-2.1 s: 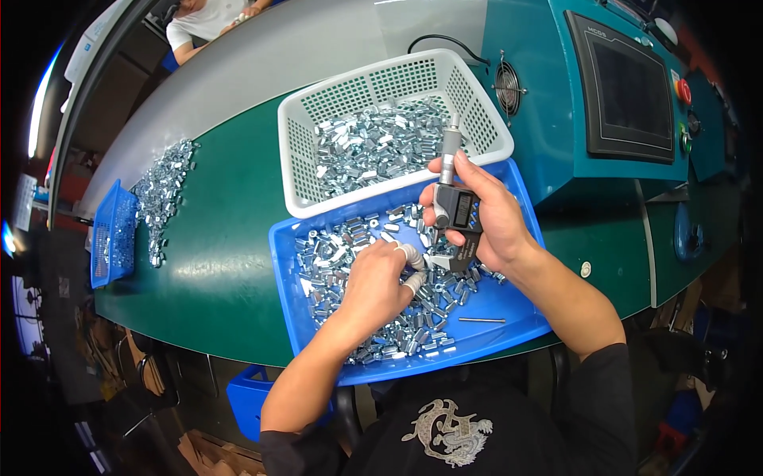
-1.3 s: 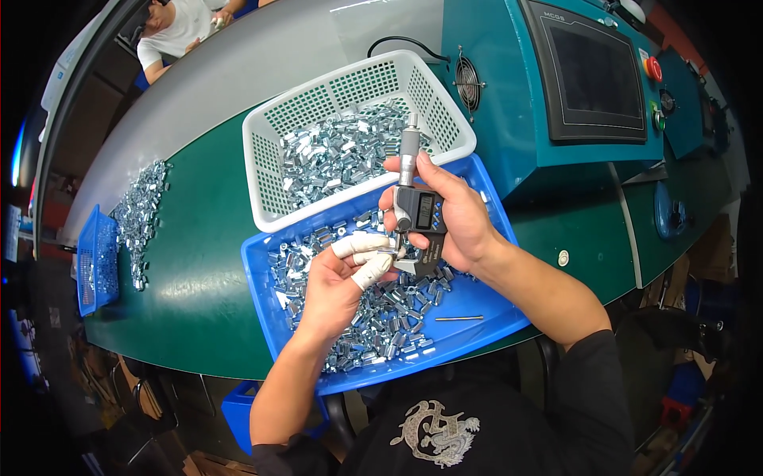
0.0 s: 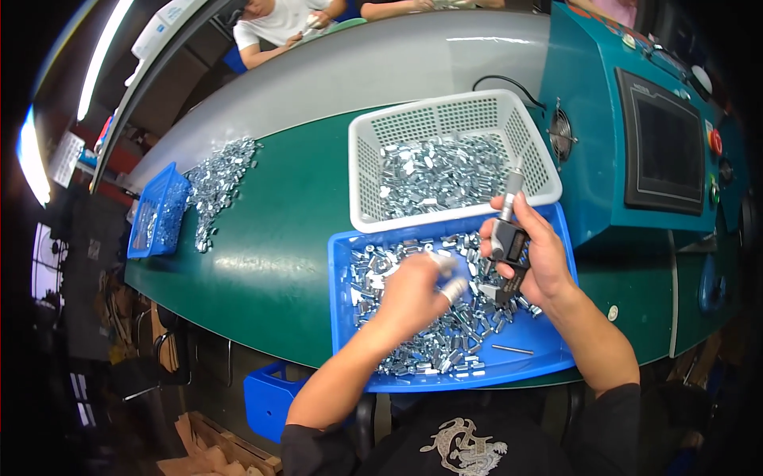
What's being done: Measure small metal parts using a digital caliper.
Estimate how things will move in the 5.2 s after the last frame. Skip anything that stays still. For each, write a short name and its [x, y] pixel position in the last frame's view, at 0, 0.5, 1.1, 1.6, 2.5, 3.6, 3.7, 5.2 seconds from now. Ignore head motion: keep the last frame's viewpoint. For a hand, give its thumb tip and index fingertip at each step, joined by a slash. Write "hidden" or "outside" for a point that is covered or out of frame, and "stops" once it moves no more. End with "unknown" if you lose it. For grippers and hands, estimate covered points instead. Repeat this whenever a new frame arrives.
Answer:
left hand: [458, 283]/[450, 266] [466, 309]/[465, 298] [467, 278]/[471, 260] [470, 282]/[473, 267] [466, 285]/[470, 270] [446, 273]/[437, 256] [448, 272]/[439, 256] [470, 284]/[474, 270]

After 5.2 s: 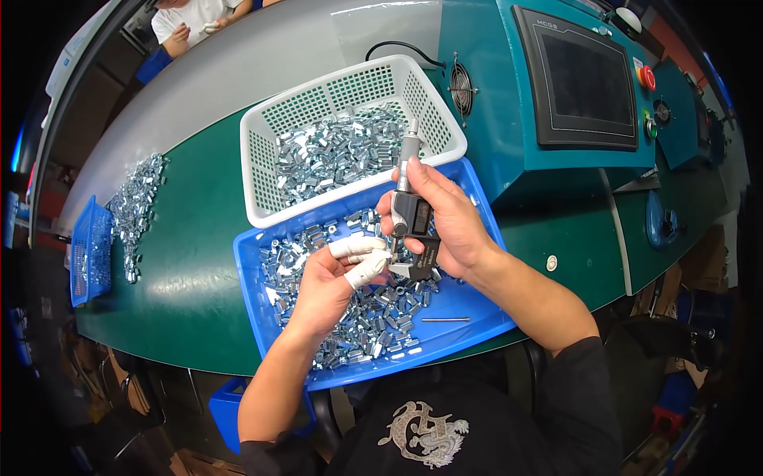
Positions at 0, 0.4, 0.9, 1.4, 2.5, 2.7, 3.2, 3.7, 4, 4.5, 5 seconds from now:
digital micrometer: [410, 215] [419, 212] [417, 215] [415, 217] [416, 216] [415, 217] [413, 215] [429, 210] [434, 209] [430, 204] [399, 193]
small silver metal part: hidden hidden hidden hidden [395, 258] [395, 259] [390, 255] [351, 190] hidden hidden hidden
left hand: [379, 261]/[382, 245] [326, 213]/[310, 183] [357, 254]/[350, 242] [341, 260]/[335, 245] [382, 262]/[386, 248] [383, 263]/[385, 248] [381, 263]/[382, 248] [351, 201]/[345, 184] [397, 258]/[377, 252] [398, 242]/[392, 241] [353, 223]/[364, 209]

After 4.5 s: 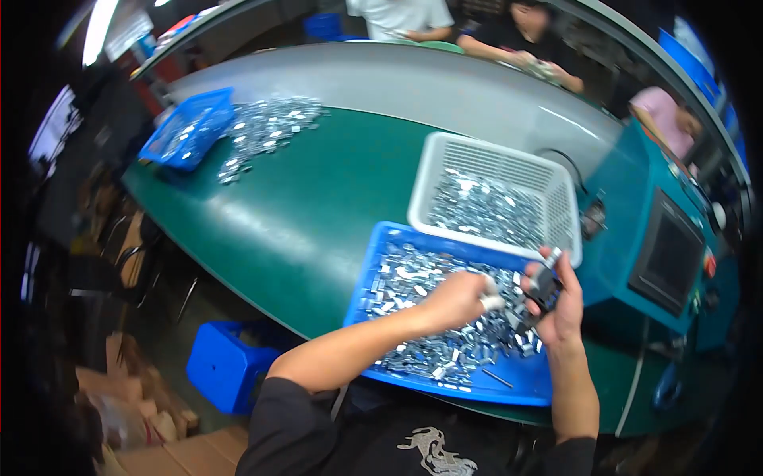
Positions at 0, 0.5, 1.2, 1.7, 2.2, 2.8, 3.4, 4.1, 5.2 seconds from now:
digital micrometer: [542, 287] [530, 268] [534, 271] [529, 271] [530, 273] [526, 273] [530, 274] stops
small silver metal part: hidden [495, 274] [506, 286] [502, 289] [498, 294] [494, 293] hidden hidden hidden
small silver metal part: hidden hidden hidden hidden hidden hidden hidden [489, 284] [500, 295]
left hand: [500, 302]/[493, 300] [488, 270]/[495, 264] [498, 288]/[502, 277] [495, 291]/[499, 282] [491, 294]/[496, 285] [486, 293]/[491, 283] [462, 279]/[461, 265] [486, 295]/[490, 277] [492, 295]/[497, 285]
right hand: [569, 252]/[544, 248] [559, 232]/[529, 230] [565, 236]/[531, 233] [557, 239]/[529, 230] [558, 239]/[532, 240] [556, 239]/[527, 241] [557, 239]/[529, 239] [556, 241]/[527, 241] [560, 243]/[535, 245]

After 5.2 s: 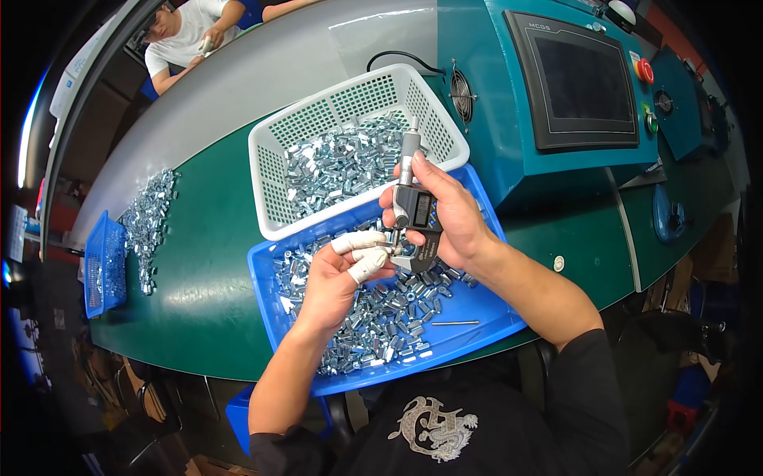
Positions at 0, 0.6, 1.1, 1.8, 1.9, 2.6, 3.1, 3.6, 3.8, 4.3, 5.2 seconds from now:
left hand: [381, 255]/[384, 239] [382, 257]/[384, 242] [354, 249]/[345, 238] [358, 250]/[354, 240] [359, 250]/[356, 240] [383, 256]/[385, 239] [387, 258]/[388, 238] [393, 255]/[395, 237] [393, 255]/[395, 237] [394, 258]/[395, 237] [392, 261]/[392, 246]

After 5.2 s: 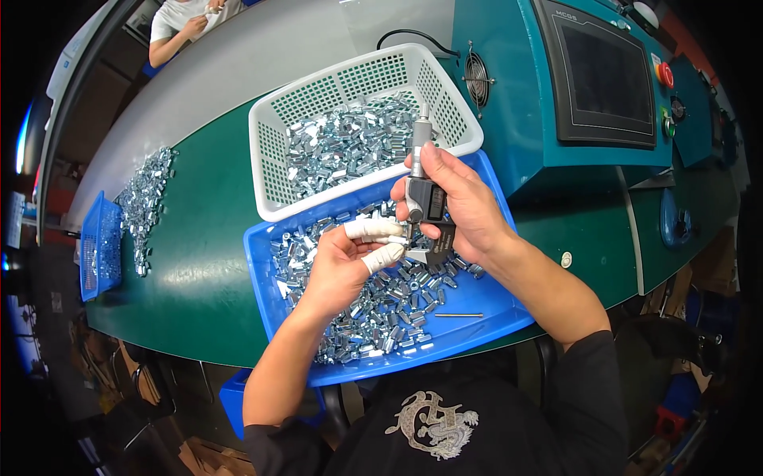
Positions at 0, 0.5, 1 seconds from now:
left hand: [398, 248]/[397, 231] [328, 203]/[314, 179] [347, 240]/[338, 223]

